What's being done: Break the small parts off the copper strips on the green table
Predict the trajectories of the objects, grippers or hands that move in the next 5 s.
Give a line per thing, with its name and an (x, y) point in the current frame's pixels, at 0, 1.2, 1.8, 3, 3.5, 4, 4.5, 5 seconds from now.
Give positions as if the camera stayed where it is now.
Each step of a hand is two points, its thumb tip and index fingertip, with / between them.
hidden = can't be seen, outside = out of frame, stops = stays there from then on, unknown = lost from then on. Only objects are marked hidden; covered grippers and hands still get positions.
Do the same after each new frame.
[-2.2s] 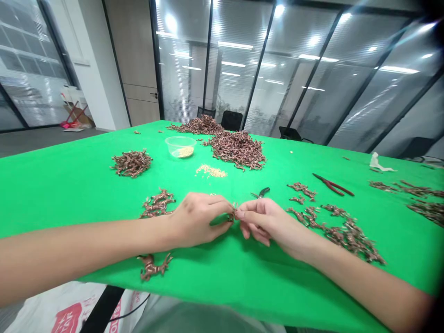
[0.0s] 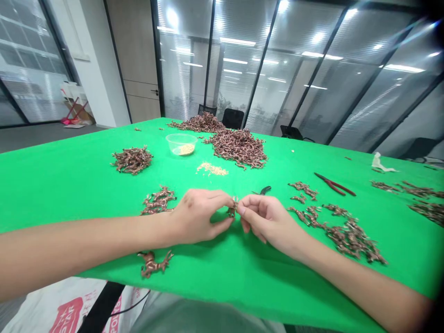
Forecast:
left hand: (231, 219)/(234, 210) (235, 216)/(238, 213) (236, 217)/(238, 213) (236, 217)/(239, 214) (241, 215)/(238, 217) (240, 227)/(240, 217) (237, 227)/(238, 216) (237, 223)/(236, 214)
right hand: (232, 210)/(239, 218) (246, 214)/(239, 212) (245, 216)/(241, 215) (244, 215)/(239, 215) (246, 214)/(241, 214) (244, 213)/(238, 214) (236, 219)/(240, 221) (240, 212)/(239, 214)

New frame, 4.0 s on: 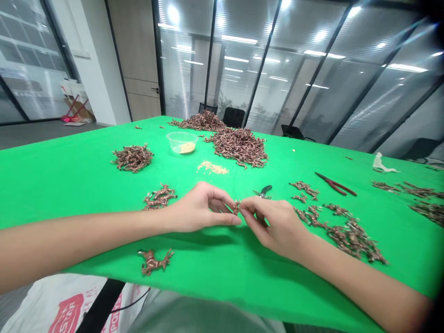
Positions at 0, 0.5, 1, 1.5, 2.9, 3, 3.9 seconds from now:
right hand: (245, 212)/(239, 213) (237, 218)/(241, 220) (241, 211)/(240, 212) (244, 213)/(238, 212) (239, 214)/(241, 221) (237, 215)/(242, 221) (244, 212)/(237, 212)

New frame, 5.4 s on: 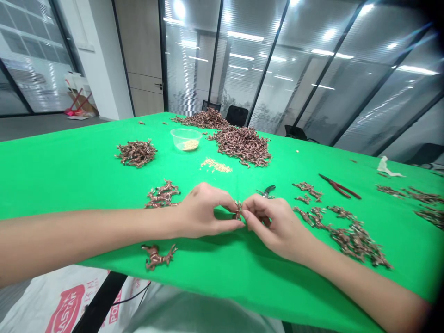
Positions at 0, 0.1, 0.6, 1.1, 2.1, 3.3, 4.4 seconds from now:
small copper-colored figurine piece: (239, 210) (238, 210) (242, 212) (244, 217) (231, 202) (244, 206) (240, 204)
left hand: (241, 225)/(238, 217) (241, 224)/(237, 216) (243, 219)/(241, 216) (236, 218)/(240, 226) (236, 211)/(236, 207) (248, 214)/(254, 209) (251, 216)/(244, 209)
right hand: (244, 215)/(245, 222) (243, 215)/(246, 222) (241, 218)/(253, 229) (242, 220)/(248, 229) (238, 214)/(242, 216) (256, 207)/(244, 204) (242, 211)/(244, 215)

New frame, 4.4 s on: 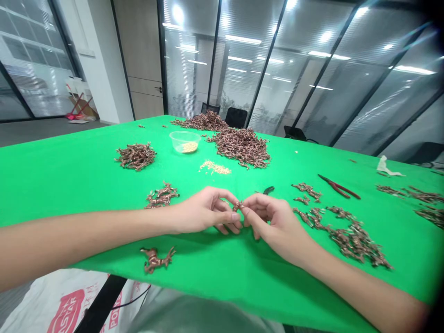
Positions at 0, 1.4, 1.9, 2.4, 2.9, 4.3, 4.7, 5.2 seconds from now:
left hand: (249, 218)/(243, 211) (248, 218)/(247, 213) (247, 218)/(244, 219) stops
right hand: (240, 213)/(242, 217) (245, 208)/(242, 208) (244, 208)/(240, 207) (244, 209)/(240, 212) (240, 208)/(247, 220) (245, 207)/(242, 210) (243, 208)/(241, 211) (241, 208)/(242, 217)

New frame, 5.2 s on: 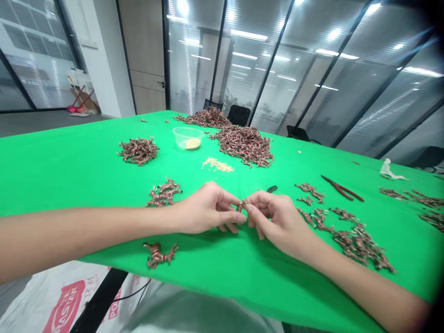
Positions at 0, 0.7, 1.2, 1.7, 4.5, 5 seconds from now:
small copper-colored figurine piece: (241, 205) (242, 206) (243, 214) (240, 220) (235, 205) (235, 206)
left hand: (250, 222)/(250, 218) (250, 225)/(251, 222) (240, 214)/(248, 206) (241, 213)/(247, 212) (235, 214)/(240, 204) (237, 215)/(242, 205)
right hand: (245, 206)/(245, 215) (244, 209)/(246, 216) (244, 214)/(253, 225) (242, 223)/(250, 231) unknown

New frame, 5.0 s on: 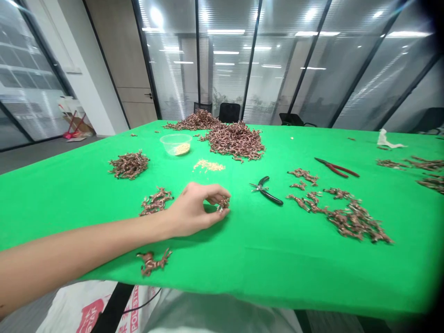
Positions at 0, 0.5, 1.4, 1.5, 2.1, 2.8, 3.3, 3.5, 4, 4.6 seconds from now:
small copper-colored figurine piece: (223, 203) (221, 199) (211, 186) (213, 188) (209, 186) hidden hidden hidden hidden hidden
small copper-colored figurine piece: hidden hidden hidden hidden hidden hidden hidden hidden (160, 193) (191, 178)
left hand: (227, 212)/(230, 202) (224, 209)/(229, 196) (214, 194)/(215, 190) (217, 197)/(218, 193) (211, 190)/(212, 190) (136, 148)/(123, 148) (163, 167)/(154, 166) (170, 188)/(169, 179) (165, 195)/(167, 190) (197, 176)/(192, 181)

